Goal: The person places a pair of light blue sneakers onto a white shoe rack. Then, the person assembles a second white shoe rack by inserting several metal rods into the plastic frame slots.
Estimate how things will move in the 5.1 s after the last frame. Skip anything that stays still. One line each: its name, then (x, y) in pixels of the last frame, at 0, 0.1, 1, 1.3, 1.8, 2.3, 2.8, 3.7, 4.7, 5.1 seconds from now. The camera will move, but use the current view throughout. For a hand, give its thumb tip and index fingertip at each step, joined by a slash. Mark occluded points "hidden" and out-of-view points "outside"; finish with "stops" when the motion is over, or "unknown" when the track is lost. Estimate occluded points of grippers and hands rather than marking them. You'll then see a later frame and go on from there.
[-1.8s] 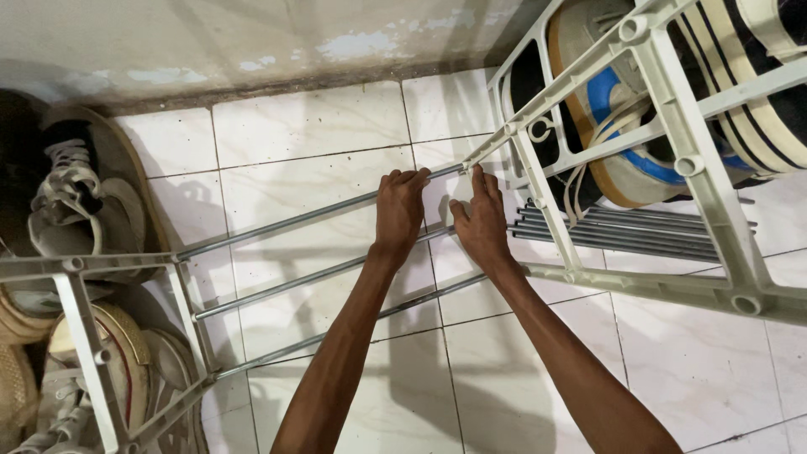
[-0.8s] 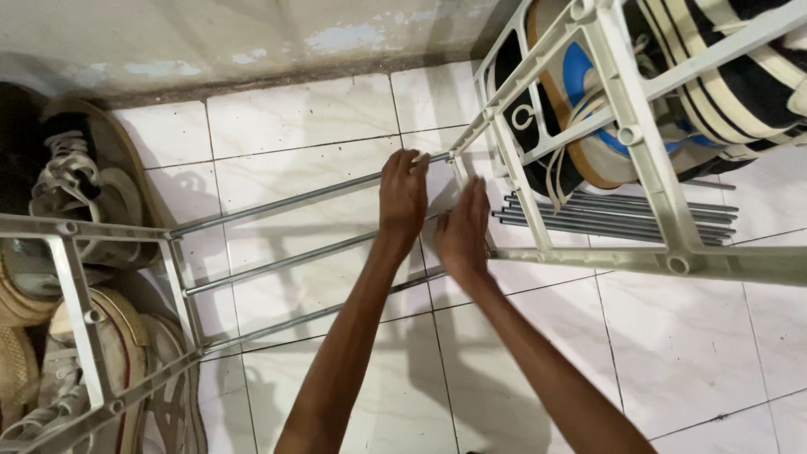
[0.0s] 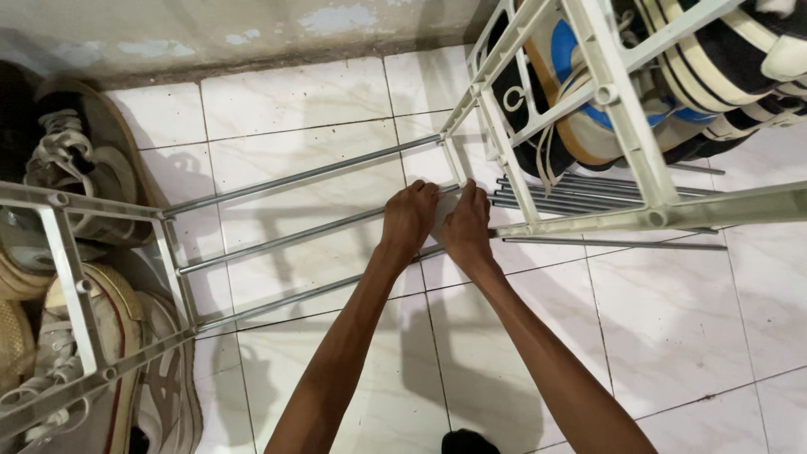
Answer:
white plastic rack side frame: (607, 95) (612, 93) (605, 96) (589, 90) (574, 95) (590, 99) (597, 98) (599, 100) (615, 107) (612, 102)
gray metal rod: (343, 284) (343, 284) (343, 284) (343, 284) (347, 301) (347, 300) (348, 300) (345, 297) (340, 288) (343, 296)
left hand: (437, 195)/(436, 195) (436, 197)/(435, 196) (442, 194)/(438, 198) (446, 216)/(448, 209) (446, 257)/(460, 243) (440, 259)/(470, 238) (443, 259)/(475, 237) (443, 255)/(469, 235) (451, 248)/(458, 239) (453, 250)/(456, 240)
right hand: (455, 217)/(470, 179) (454, 219)/(471, 181) (449, 229)/(474, 181) (454, 262)/(458, 238) (483, 250)/(493, 224) (484, 246)/(487, 230) (485, 248)/(486, 234) (487, 245)/(486, 228) (475, 257)/(494, 224) (481, 242)/(484, 240)

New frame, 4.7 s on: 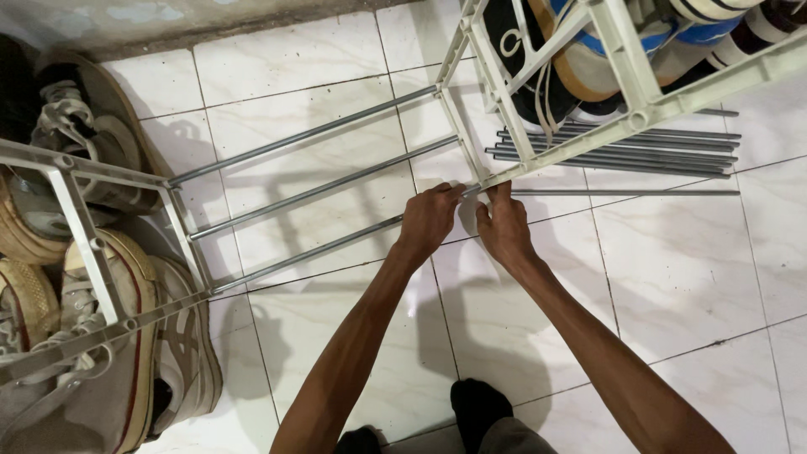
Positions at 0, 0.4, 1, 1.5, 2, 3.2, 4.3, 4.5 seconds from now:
white plastic rack side frame: (618, 35) (614, 30) (629, 37) (630, 38) (611, 40) (548, 89) (561, 82) (565, 82)
white plastic rack side frame: (93, 243) (93, 243) (93, 243) (93, 243) (93, 243) (93, 243) outside outside
left hand: (456, 198)/(462, 189) (458, 201)/(460, 191) (447, 204)/(440, 212) (450, 204)/(439, 211) (447, 206)/(437, 206) (278, 284)/(273, 276) (252, 279)/(193, 279) (247, 274)/(190, 280)
right hand: (480, 206)/(498, 172) (485, 191)/(488, 190) (485, 193)/(485, 170) (489, 191)/(489, 171) (490, 197)/(485, 174) (443, 210)/(454, 207) (461, 193)/(489, 164) (462, 190)/(489, 166)

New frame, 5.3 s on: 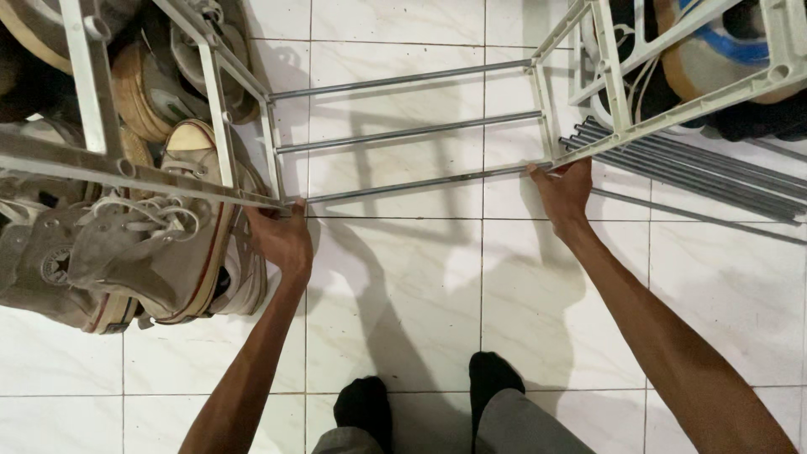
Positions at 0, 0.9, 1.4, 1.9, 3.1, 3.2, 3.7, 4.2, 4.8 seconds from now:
white plastic rack side frame: (662, 69) (668, 66) (673, 68) (626, 58) stops
white plastic rack side frame: (98, 69) (80, 69) stops
gray metal rod: (694, 216) (694, 216) (694, 216) (694, 216) (475, 195) (456, 187) (430, 167) (424, 171) (398, 103)
left hand: (302, 199)/(258, 192) (299, 200)/(258, 197) (319, 202)/(261, 199) (368, 202)/(349, 181) (324, 197)/(315, 173) (304, 194)/(294, 176) (277, 190)/(258, 170) (278, 201)/(228, 160) (262, 192)/(216, 144)
right hand: (528, 168)/(561, 149) (523, 167)/(559, 146) (522, 162)/(553, 155) (558, 187)/(574, 167) (352, 198)/(343, 189) (318, 194)/(323, 191) (277, 186)/(275, 177) (271, 184)/(278, 172) (217, 113)/(218, 96)

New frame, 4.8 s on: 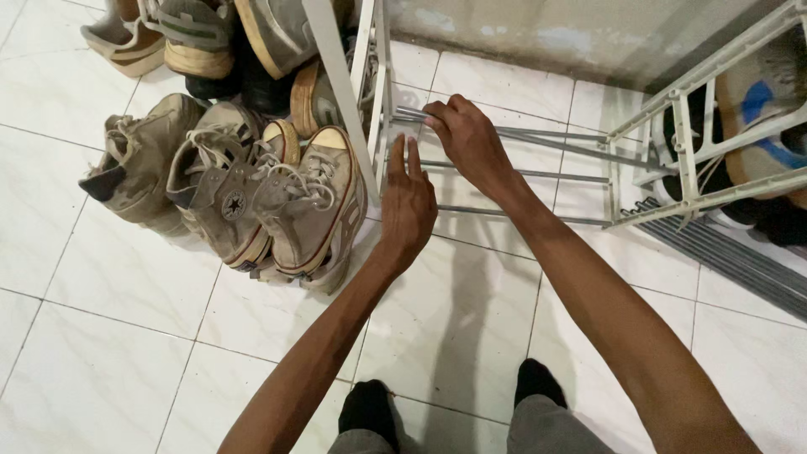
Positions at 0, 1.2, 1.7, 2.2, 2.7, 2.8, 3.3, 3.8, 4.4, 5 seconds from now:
white plastic rack side frame: (353, 69) outside outside outside (240, 7) (241, 11) (237, 15) (227, 21) (220, 23) (185, 29)
gray metal rod: (530, 140) (577, 123) (568, 135) (553, 133) (552, 125) (551, 125) (558, 121) (561, 119) (547, 119) (550, 110)
left hand: (421, 177)/(410, 139) (383, 129)/(367, 95) (386, 139)/(373, 93) (392, 136)/(374, 91) (394, 138)/(375, 92) (396, 138)/(375, 91) (403, 146)/(382, 87) stops
right hand: (425, 119)/(426, 110) (431, 100)/(435, 97) (420, 112)/(425, 109) (415, 108)/(417, 100) (412, 106)/(416, 98) (410, 107)/(412, 97) (412, 99)/(415, 98) (410, 102)/(411, 109) (411, 107)/(413, 100) (403, 96)/(409, 99)

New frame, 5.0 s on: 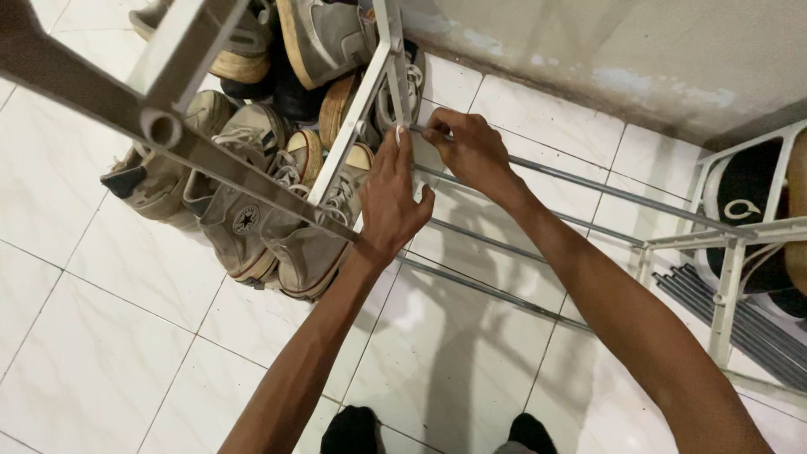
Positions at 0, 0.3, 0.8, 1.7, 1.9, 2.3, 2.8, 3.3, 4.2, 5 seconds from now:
white plastic rack side frame: (744, 303) (744, 303) (744, 303) (744, 303) (744, 303) outside outside outside outside outside
white plastic rack side frame: (195, 57) (180, 52) (208, 57) (389, 155) stops
gray metal rod: (580, 180) (579, 183) (568, 181) (561, 183) (561, 188) (564, 191) (555, 193) (555, 188) (547, 187) (546, 188)
left hand: (423, 186)/(400, 127) (424, 190)/(401, 128) (428, 183)/(411, 130) (568, 197)/(570, 180) (608, 210)/(615, 194) (668, 239)/(694, 220) (651, 237)/(704, 226) (655, 230)/(699, 221) (648, 226)/(691, 218) (643, 231)/(687, 221)
right hand: (424, 133)/(432, 135) (424, 132)/(429, 140) (429, 140)/(441, 136) (596, 204)/(597, 184) (621, 228)/(656, 190) (696, 268)/(720, 241) (693, 289)/(723, 253) (690, 291)/(727, 250) (682, 292)/(717, 249) (686, 286)/(714, 243)

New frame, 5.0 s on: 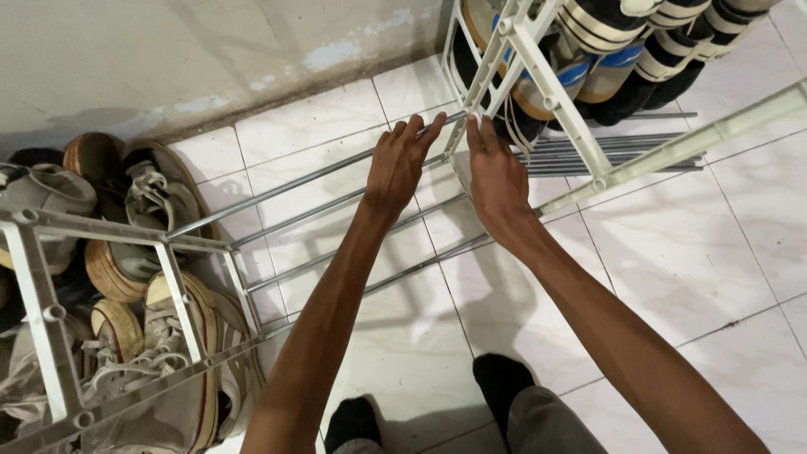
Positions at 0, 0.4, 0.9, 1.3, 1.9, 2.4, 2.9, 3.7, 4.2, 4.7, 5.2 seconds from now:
white plastic rack side frame: (551, 102) (554, 101) (553, 99) (555, 96) (549, 96) (548, 103) (537, 103) (534, 94) (524, 80) (548, 67) (548, 67)
gray metal rod: (318, 174) (313, 174) (310, 172) (310, 170) (308, 166) (298, 150) (296, 139) (298, 136) (291, 148) (300, 143) (300, 143)
left hand: (420, 147)/(440, 114) (417, 145)/(438, 111) (415, 145)/(437, 110) (415, 142)/(437, 106) (419, 135)/(427, 117) (430, 127)/(424, 127) (434, 120)/(428, 125) (432, 119)/(428, 123) (428, 119)/(426, 115) (370, 150)/(386, 118) (328, 136)/(335, 119)
right hand: (488, 162)/(476, 115) (487, 162)/(475, 115) (487, 150)/(481, 109) (486, 150)/(483, 106) (468, 133)/(475, 103) (464, 131)/(472, 106) (455, 134)/(469, 100) (448, 140)/(465, 104) (433, 162)/(461, 104) (430, 164)/(430, 106) (398, 151)/(397, 92)

